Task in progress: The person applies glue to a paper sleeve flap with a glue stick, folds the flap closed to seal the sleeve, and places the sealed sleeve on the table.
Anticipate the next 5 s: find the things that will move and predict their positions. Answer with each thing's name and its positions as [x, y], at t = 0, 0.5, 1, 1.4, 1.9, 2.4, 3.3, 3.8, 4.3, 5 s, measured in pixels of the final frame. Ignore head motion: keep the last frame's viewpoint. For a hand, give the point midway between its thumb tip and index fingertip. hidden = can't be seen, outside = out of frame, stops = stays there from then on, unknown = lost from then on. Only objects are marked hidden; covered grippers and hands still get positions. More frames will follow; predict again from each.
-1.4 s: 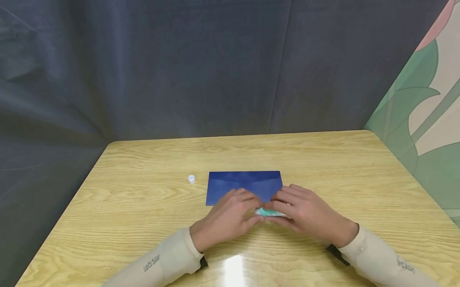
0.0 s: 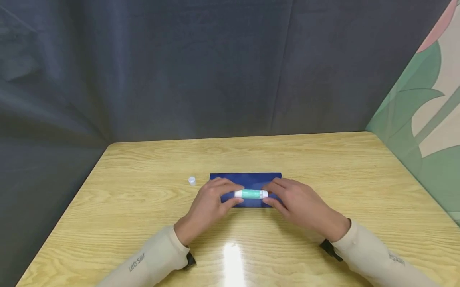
right hand: [268, 197] [268, 198] [271, 198] [270, 198] [270, 198] [270, 199] [274, 204] [272, 203] [268, 200] [267, 199]

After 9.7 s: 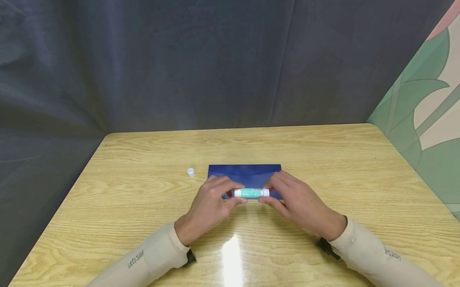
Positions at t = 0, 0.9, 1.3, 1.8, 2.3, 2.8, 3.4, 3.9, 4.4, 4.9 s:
small white glue cap: [190, 171] [190, 171] [190, 171] [191, 172] [191, 172] [192, 174] [193, 176] [197, 174] [214, 184] [230, 198]
left hand: [251, 197] [254, 200] [255, 201] [223, 178] [198, 171] [197, 175] [198, 178] [204, 177] [223, 188] [238, 202]
right hand: [267, 197] [259, 201] [260, 202] stops

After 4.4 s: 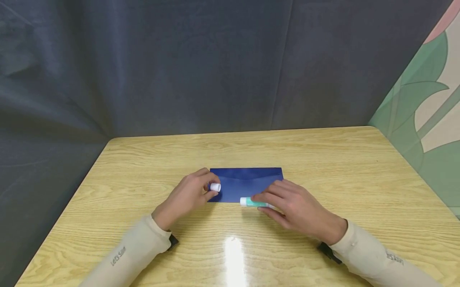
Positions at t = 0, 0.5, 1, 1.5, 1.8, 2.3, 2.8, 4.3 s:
small white glue cap: [215, 187] [231, 201] [236, 203] [238, 204] [240, 204] [239, 202] [238, 199] [238, 207]
left hand: [224, 191] [239, 205] [244, 208] [246, 209] [247, 210] [246, 207] [243, 204] [238, 218]
right hand: [261, 207] [261, 208] [260, 209] [259, 209] [260, 208] [260, 203] [266, 202] [272, 210]

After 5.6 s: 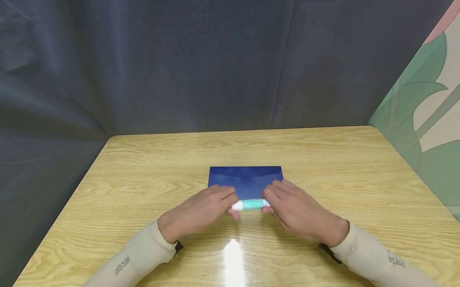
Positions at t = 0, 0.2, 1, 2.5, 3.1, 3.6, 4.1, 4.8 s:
green and white glue stick: [254, 204] [253, 203] [253, 203] [254, 205] [254, 203] [254, 205] [255, 202] [290, 171]
small white glue cap: [237, 206] [237, 205] [237, 203] [239, 206] [239, 204] [238, 205] [240, 202] [282, 162]
left hand: [238, 215] [240, 213] [243, 209] [250, 210] [248, 208] [248, 207] [244, 205] [240, 210]
right hand: [271, 208] [271, 208] [271, 207] [263, 208] [263, 205] [259, 206] [262, 206] [294, 175]

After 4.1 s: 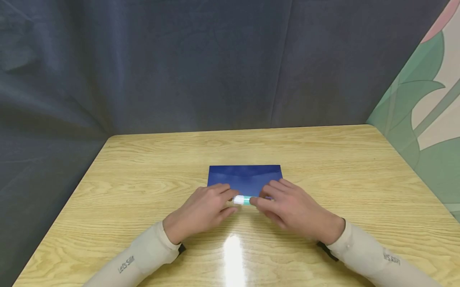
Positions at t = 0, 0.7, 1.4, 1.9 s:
green and white glue stick: [254, 201] [289, 169] [290, 176] [288, 176]
small white glue cap: [239, 200] [280, 161] [283, 167] [284, 165]
right hand: [261, 205] [292, 173] [294, 181] [292, 183]

